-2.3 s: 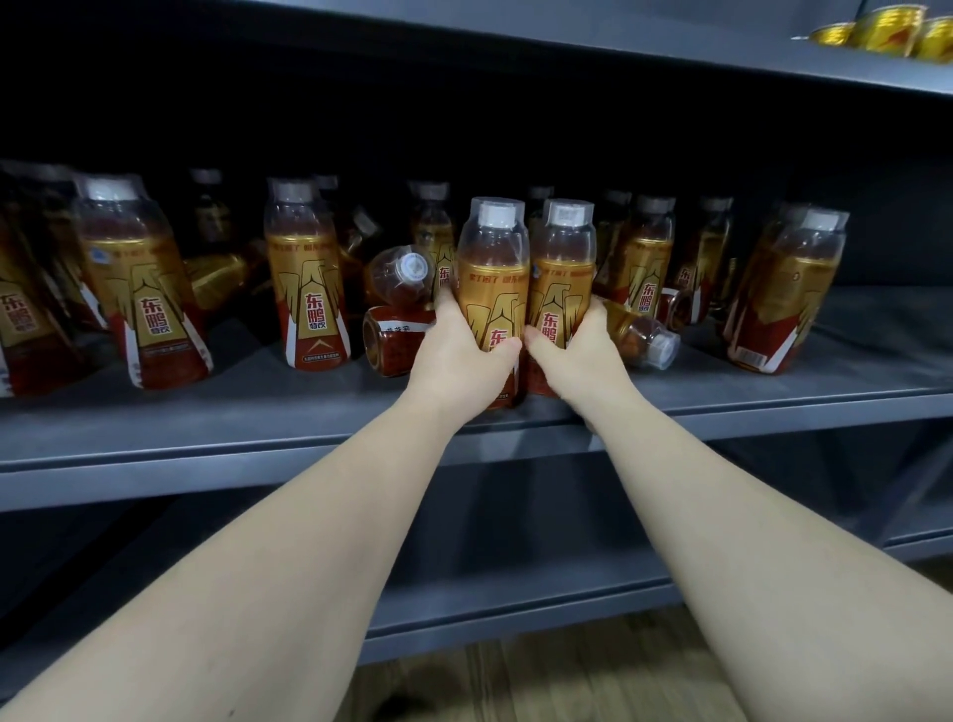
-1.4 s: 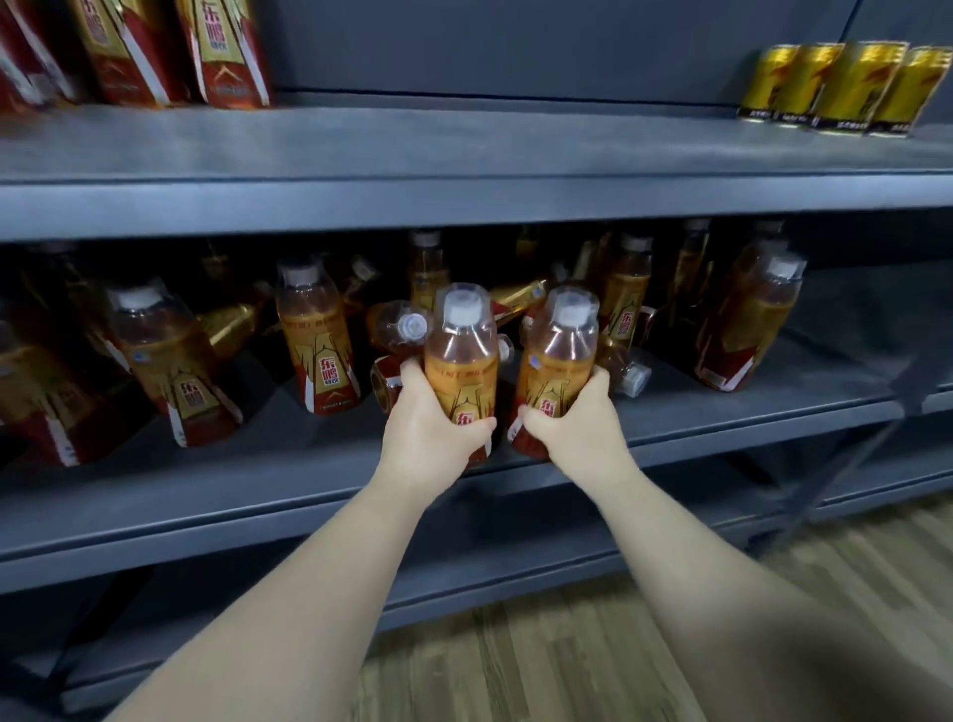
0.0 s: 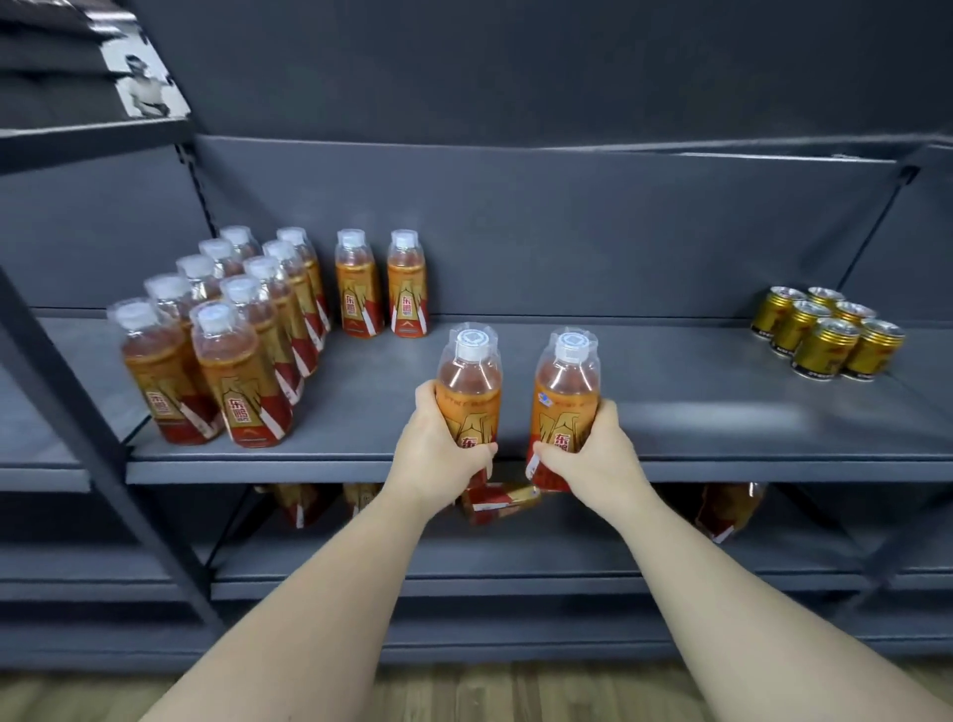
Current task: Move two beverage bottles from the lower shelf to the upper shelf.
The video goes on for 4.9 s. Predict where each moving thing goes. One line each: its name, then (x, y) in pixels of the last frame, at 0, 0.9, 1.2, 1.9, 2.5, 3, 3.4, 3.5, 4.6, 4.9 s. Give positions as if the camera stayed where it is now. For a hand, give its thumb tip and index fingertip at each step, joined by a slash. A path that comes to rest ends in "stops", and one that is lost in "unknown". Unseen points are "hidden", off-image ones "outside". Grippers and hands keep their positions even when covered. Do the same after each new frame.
amber energy drink bottle: (469, 402) (403, 361) (364, 326) (352, 301) stops
amber energy drink bottle: (564, 406) (497, 366) (455, 335) (409, 306) stops
left hand: (495, 442)/(450, 384) (433, 390)/(384, 344) (390, 351)/(346, 311) (369, 328)/(334, 293) (373, 330)/(327, 295) (370, 320)/(330, 293) (377, 323)/(342, 292) (376, 322)/(339, 292) (371, 323)/(333, 292) (373, 327)/(331, 297)
right hand: (532, 444)/(573, 406) (474, 396)/(507, 359) (432, 362)/(466, 333) (391, 329)/(422, 309) stops

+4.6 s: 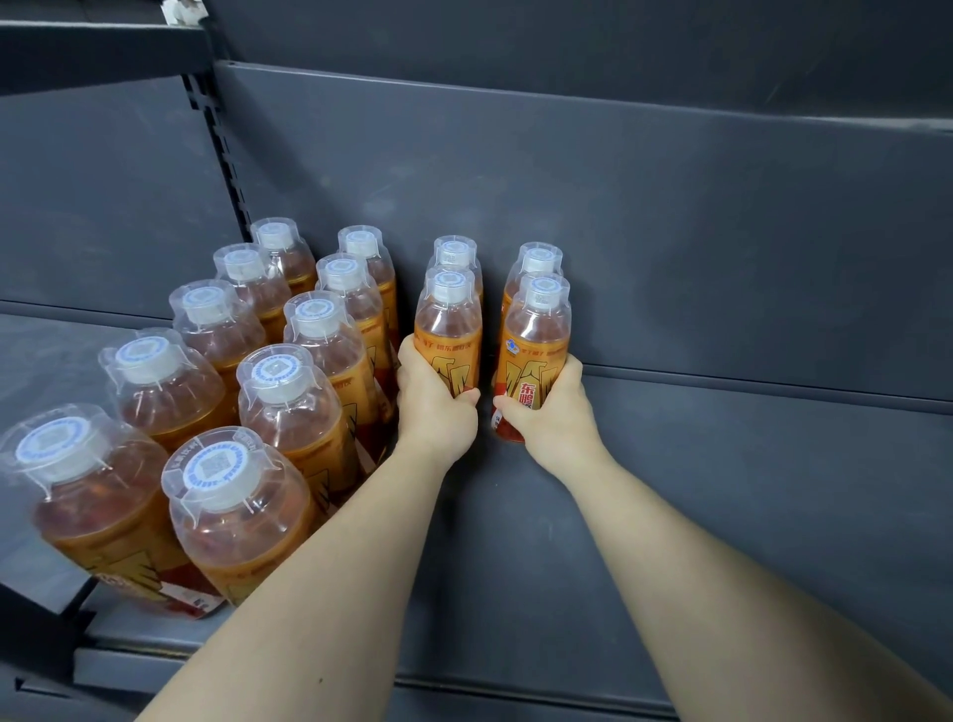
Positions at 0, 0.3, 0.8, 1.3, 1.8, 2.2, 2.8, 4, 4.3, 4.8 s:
left hand: (473, 389)/(417, 333) (475, 395)/(412, 340) (476, 413)/(405, 360) (540, 499)/(486, 445) outside/(599, 640) outside outside outside outside/(393, 704) (450, 642)/(393, 589)
right hand: (497, 394)/(546, 356) (494, 395)/(544, 357) (507, 408)/(571, 365) (577, 507)/(602, 455) outside/(731, 624) outside outside outside outside/(541, 711) (504, 622)/(570, 578)

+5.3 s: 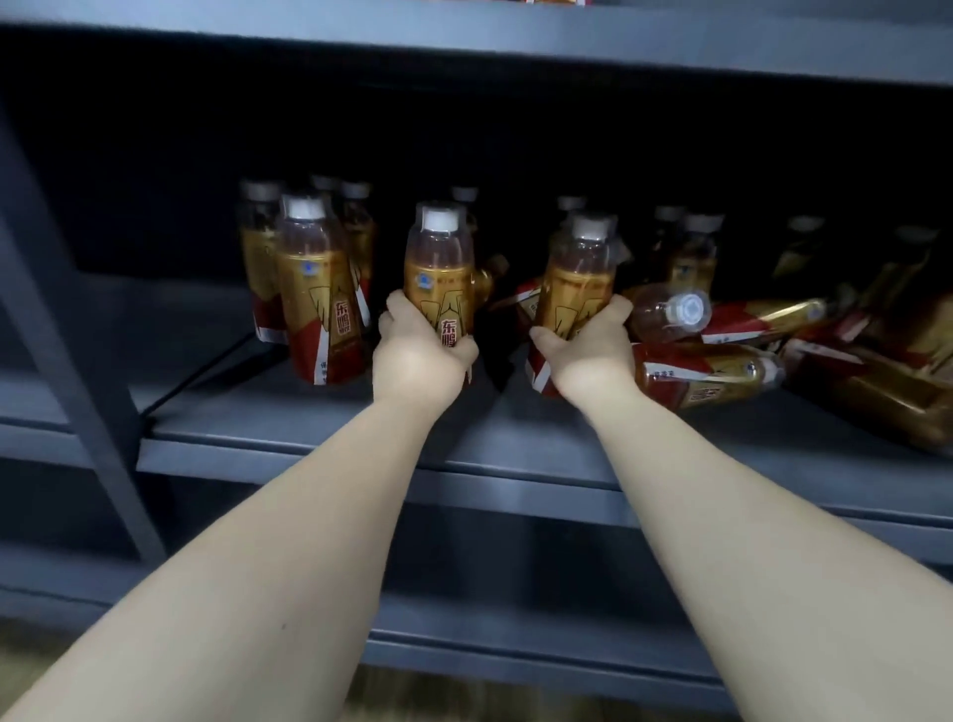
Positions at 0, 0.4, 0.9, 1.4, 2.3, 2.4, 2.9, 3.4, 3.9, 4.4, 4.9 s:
amber energy drink bottle: (439, 290) (437, 292) (426, 249) outside hidden outside outside outside outside outside outside
amber energy drink bottle: (575, 298) (568, 295) (582, 295) (648, 73) outside outside outside outside outside outside outside
left hand: (469, 333)/(409, 298) (473, 361)/(414, 321) (475, 401)/(407, 329) (465, 302)/(383, 176) outside outside outside outside outside outside outside
right hand: (543, 321)/(606, 298) (523, 335)/(592, 312) (519, 386)/(597, 339) (524, 304)/(644, 236) outside outside outside outside outside outside outside

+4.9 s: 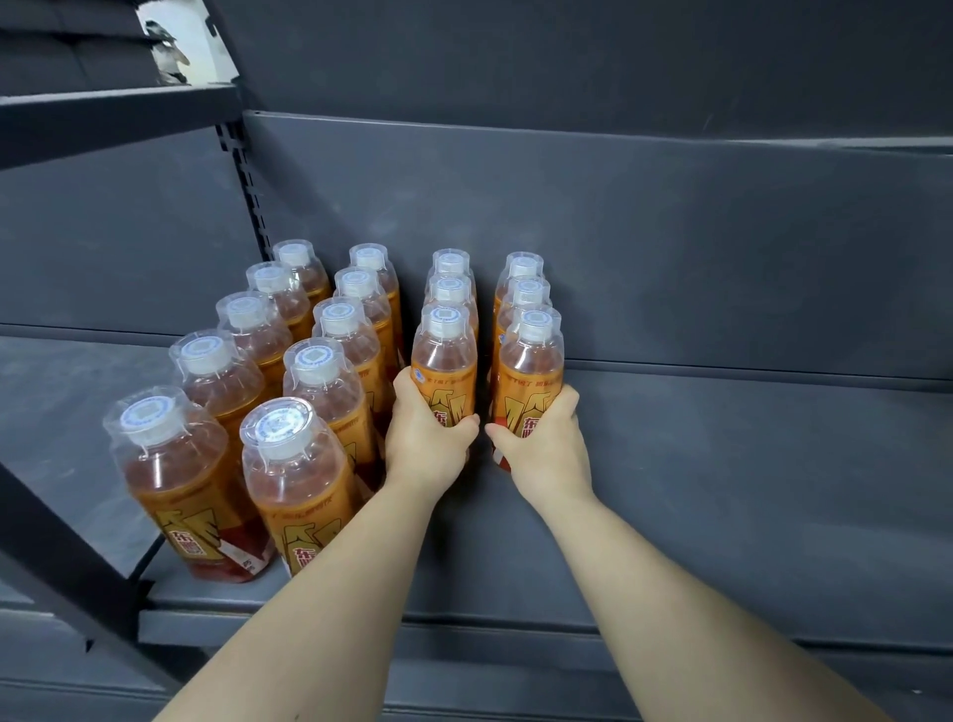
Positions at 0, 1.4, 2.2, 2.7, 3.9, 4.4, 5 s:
left hand: (473, 410)/(420, 366) (477, 427)/(400, 382) (553, 613)/(510, 537) (503, 719)/(456, 613) outside outside (376, 642)/(329, 586)
right hand: (489, 421)/(546, 393) (499, 436)/(580, 397) (575, 604)/(593, 525) (542, 721)/(562, 602) outside outside/(480, 703) (419, 605)/(444, 576)

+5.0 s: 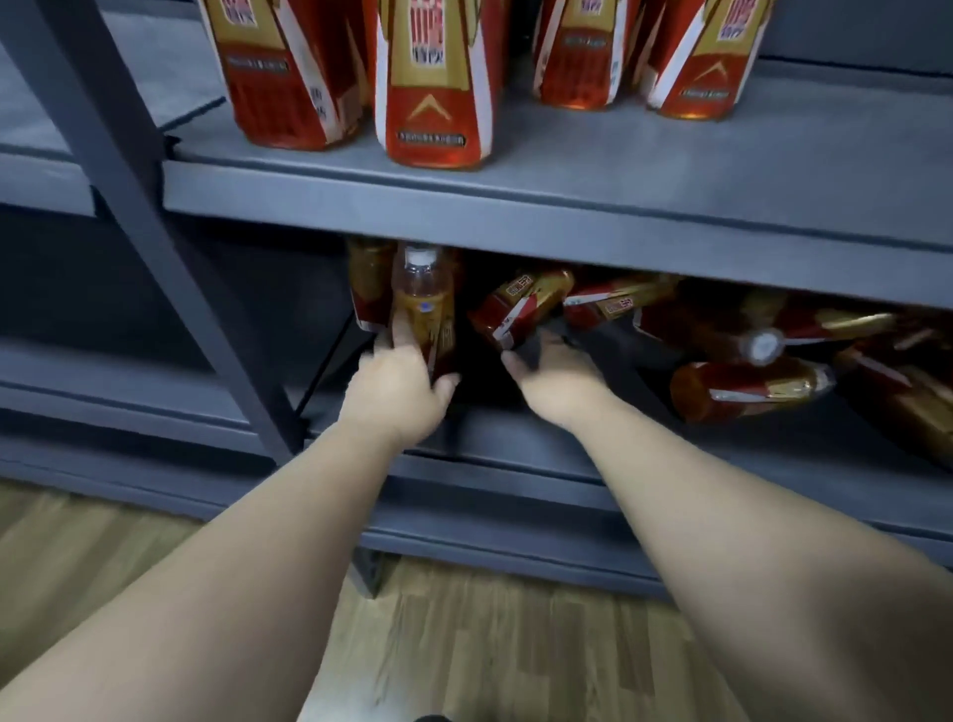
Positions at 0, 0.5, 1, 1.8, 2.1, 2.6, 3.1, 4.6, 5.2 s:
amber energy drink bottle: (424, 310) (423, 314) (422, 316) (440, 332) (441, 332) (435, 329) (453, 388) hidden outside
amber energy drink bottle: (523, 305) (510, 321) (520, 321) (512, 348) (513, 345) (512, 340) (546, 392) hidden outside
left hand: (455, 375)/(399, 311) (458, 327)/(402, 302) (458, 326)/(400, 297) (471, 341)/(411, 289) (478, 343)/(406, 292) (467, 343)/(414, 296) (480, 441)/(435, 375) outside outside
right hand: (505, 349)/(532, 335) (508, 264)/(545, 295) (507, 286)/(549, 283) (485, 339)/(539, 283) (486, 332)/(538, 298) (487, 330)/(535, 299) (498, 431)/(553, 386) outside outside

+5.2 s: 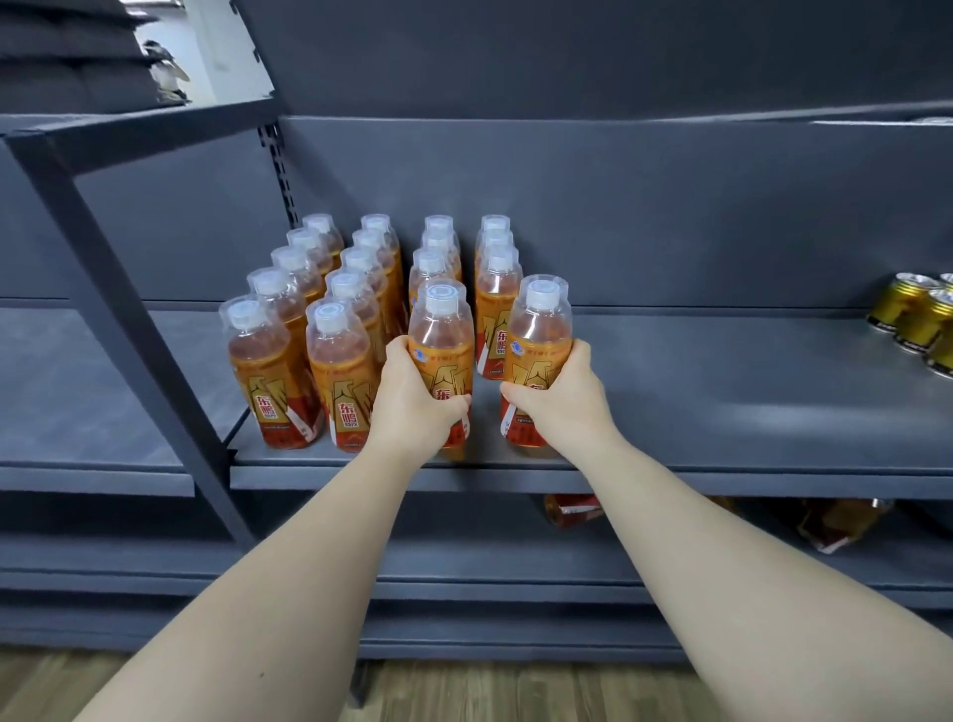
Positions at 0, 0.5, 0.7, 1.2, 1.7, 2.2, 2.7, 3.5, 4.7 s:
amber energy drink bottle: (441, 360) (440, 341) (433, 341) (429, 339) (429, 336) (432, 336) stops
amber energy drink bottle: (536, 360) (518, 348) (511, 345) (505, 341) stops
left hand: (469, 391)/(418, 336) (462, 369)/(417, 323) (456, 367)/(411, 323) (454, 366)/(406, 320) (459, 357)/(409, 319) (462, 360)/(413, 320) (464, 363)/(409, 320) (465, 400)/(433, 371) (396, 568)/(373, 507)
right hand: (501, 378)/(551, 344) (489, 366)/(536, 333) (483, 363)/(530, 332) (475, 362)/(521, 329) (476, 363)/(519, 334) (475, 364)/(520, 332) (475, 365)/(519, 333) (493, 406)/(527, 374) (424, 560)/(446, 499)

